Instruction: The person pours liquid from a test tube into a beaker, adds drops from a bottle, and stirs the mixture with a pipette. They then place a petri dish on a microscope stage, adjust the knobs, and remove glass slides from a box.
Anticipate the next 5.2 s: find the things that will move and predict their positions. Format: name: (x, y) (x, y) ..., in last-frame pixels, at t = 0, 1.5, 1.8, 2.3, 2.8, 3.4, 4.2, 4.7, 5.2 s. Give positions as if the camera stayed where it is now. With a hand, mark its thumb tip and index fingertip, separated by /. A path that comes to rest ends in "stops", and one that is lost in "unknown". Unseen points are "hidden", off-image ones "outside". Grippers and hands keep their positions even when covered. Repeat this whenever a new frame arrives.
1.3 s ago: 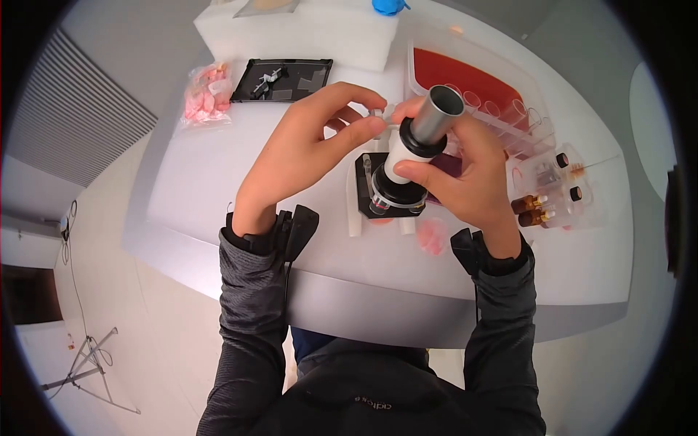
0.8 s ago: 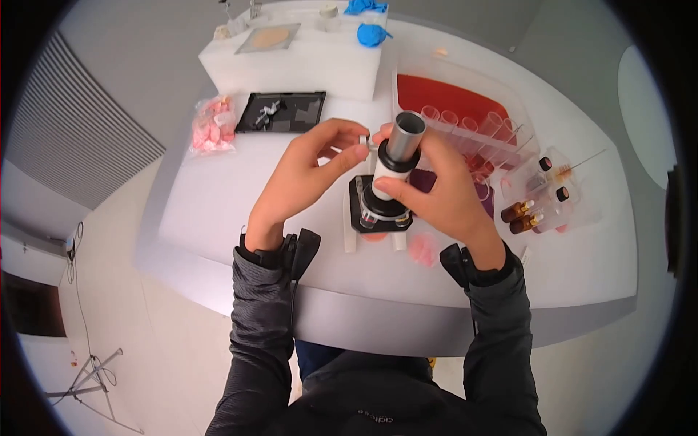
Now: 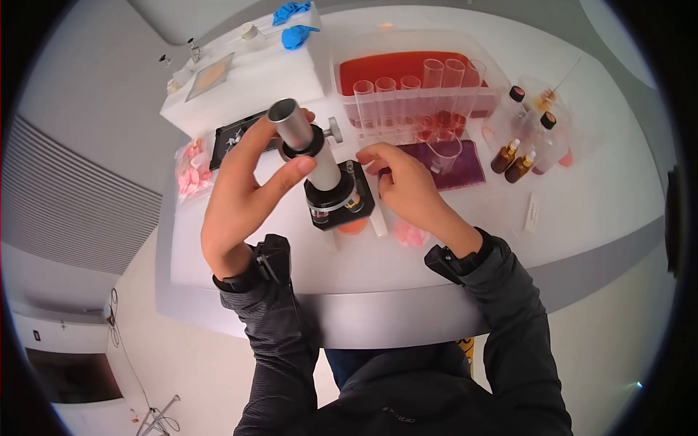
left hand: (314, 164)/(302, 119) (299, 151)/(292, 119) (293, 149)/(280, 115) (292, 150)/(280, 114) (283, 147)/(276, 110) (282, 145)/(270, 109) (289, 147)/(277, 111) (290, 150)/(280, 114) (279, 148)/(266, 111)
right hand: (382, 180)/(363, 158) (357, 203)/(355, 189) (364, 204)/(351, 190) (361, 209)/(359, 198) (370, 204)/(358, 187) (365, 204)/(355, 189) (361, 197)/(353, 187) (359, 204)/(346, 193) (356, 208)/(349, 191)

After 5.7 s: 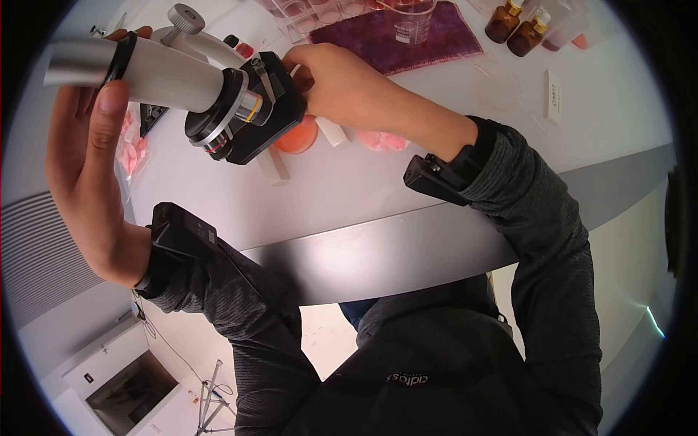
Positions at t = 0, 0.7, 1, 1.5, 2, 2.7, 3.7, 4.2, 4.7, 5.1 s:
white and black microscope: (209, 90) (210, 89) (211, 89) (211, 89) (212, 93) (151, 131) (230, 89) (227, 88) (219, 90) (228, 91)
right hand: (291, 103)/(283, 85) (303, 105)/(297, 100) (299, 100)/(285, 94) (310, 98)/(291, 96) (303, 101)/(292, 88) (328, 150)/(327, 138) (296, 106)/(299, 93) (296, 114)/(305, 108) (285, 115)/(285, 114) (297, 107)/(287, 105)

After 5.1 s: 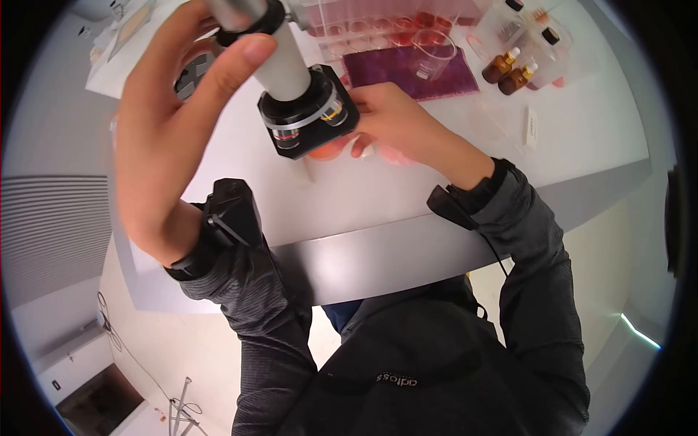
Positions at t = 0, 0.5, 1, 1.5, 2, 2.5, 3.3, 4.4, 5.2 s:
white and black microscope: (292, 89) (250, 89) (257, 80) (264, 82) (272, 81) (266, 78) stops
left hand: (244, 47)/(230, 12) (245, 58)/(218, 13) (212, 66)/(199, 37) (219, 66)/(210, 39) (229, 74)/(209, 40) (240, 62)/(199, 15) (253, 42)/(208, 11) (246, 38)/(209, 8) (242, 39)/(204, 4)
right hand: (336, 119)/(322, 116) (339, 26)/(320, 14) (266, 17)/outside (263, 41)/outside (295, 11)/outside (281, 17)/(271, 8) (275, 15)/(265, 11) (279, 18)/(256, 4) (277, 22)/(259, 7)

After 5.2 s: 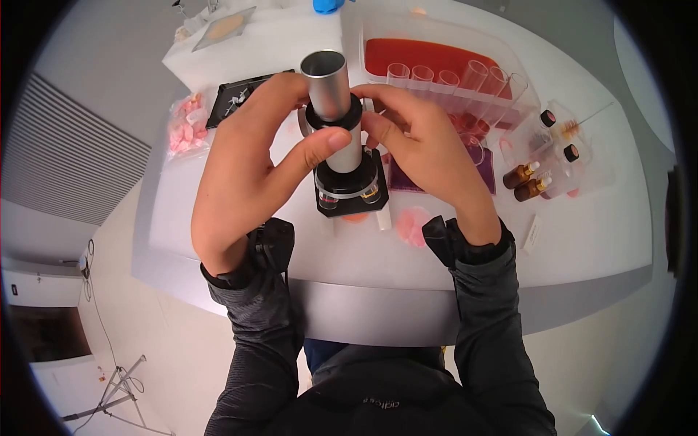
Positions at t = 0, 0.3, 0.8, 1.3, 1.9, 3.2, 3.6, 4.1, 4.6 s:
left hand: (345, 143)/(324, 95) (333, 137)/(320, 94) (330, 132)/(309, 89) (344, 140)/(324, 95) (352, 140)/(322, 101) (344, 141)/(325, 88) stops
right hand: (363, 120)/(352, 96) (374, 133)/(361, 93) (379, 139)/(370, 105) (381, 132)/(360, 97) (371, 122)/(364, 97) (375, 117)/(370, 109) (408, 212)/(406, 195) (363, 229)/(363, 185) (359, 228)/(353, 182)

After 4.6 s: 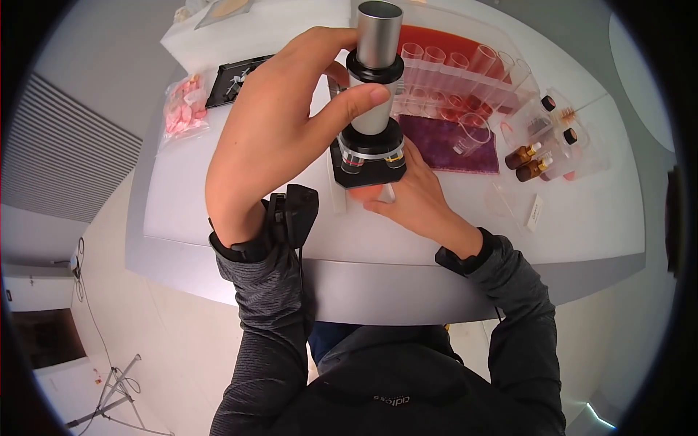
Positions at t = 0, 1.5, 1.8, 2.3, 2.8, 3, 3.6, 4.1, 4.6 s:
left hand: (382, 99)/(363, 45) (331, 52)/(333, 40) (290, 92)/(305, 87) (346, 157)/(346, 120) (358, 166)/(349, 125) (357, 164)/(350, 126) (344, 151)/(344, 126) (343, 146)/(343, 125) (347, 147)/(350, 126)
right hand: (372, 203)/(366, 155) (431, 153)/(431, 144) (429, 94)/(435, 63) (405, 90)/(399, 63) (395, 93)/(385, 65) stops

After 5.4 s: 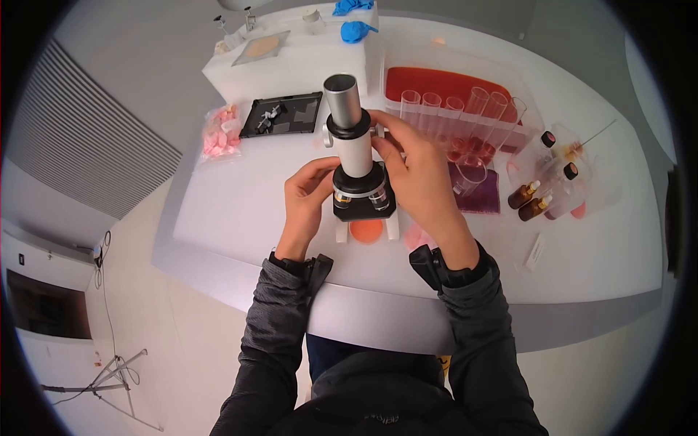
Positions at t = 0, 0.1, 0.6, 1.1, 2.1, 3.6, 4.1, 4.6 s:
left hand: (336, 175)/(339, 159) (325, 160)/(330, 148) (327, 127)/(330, 113) (332, 137)/(334, 122) (329, 135)/(329, 123) (332, 137)/(331, 127) (334, 141)/(329, 124) (332, 130)/(327, 129)
right hand: (380, 142)/(372, 116) (380, 142)/(372, 117) (384, 146)/(376, 112) (388, 140)/(374, 118) (399, 153)/(361, 133) (386, 161)/(361, 141) (396, 152)/(361, 138) (386, 163)/(362, 142)

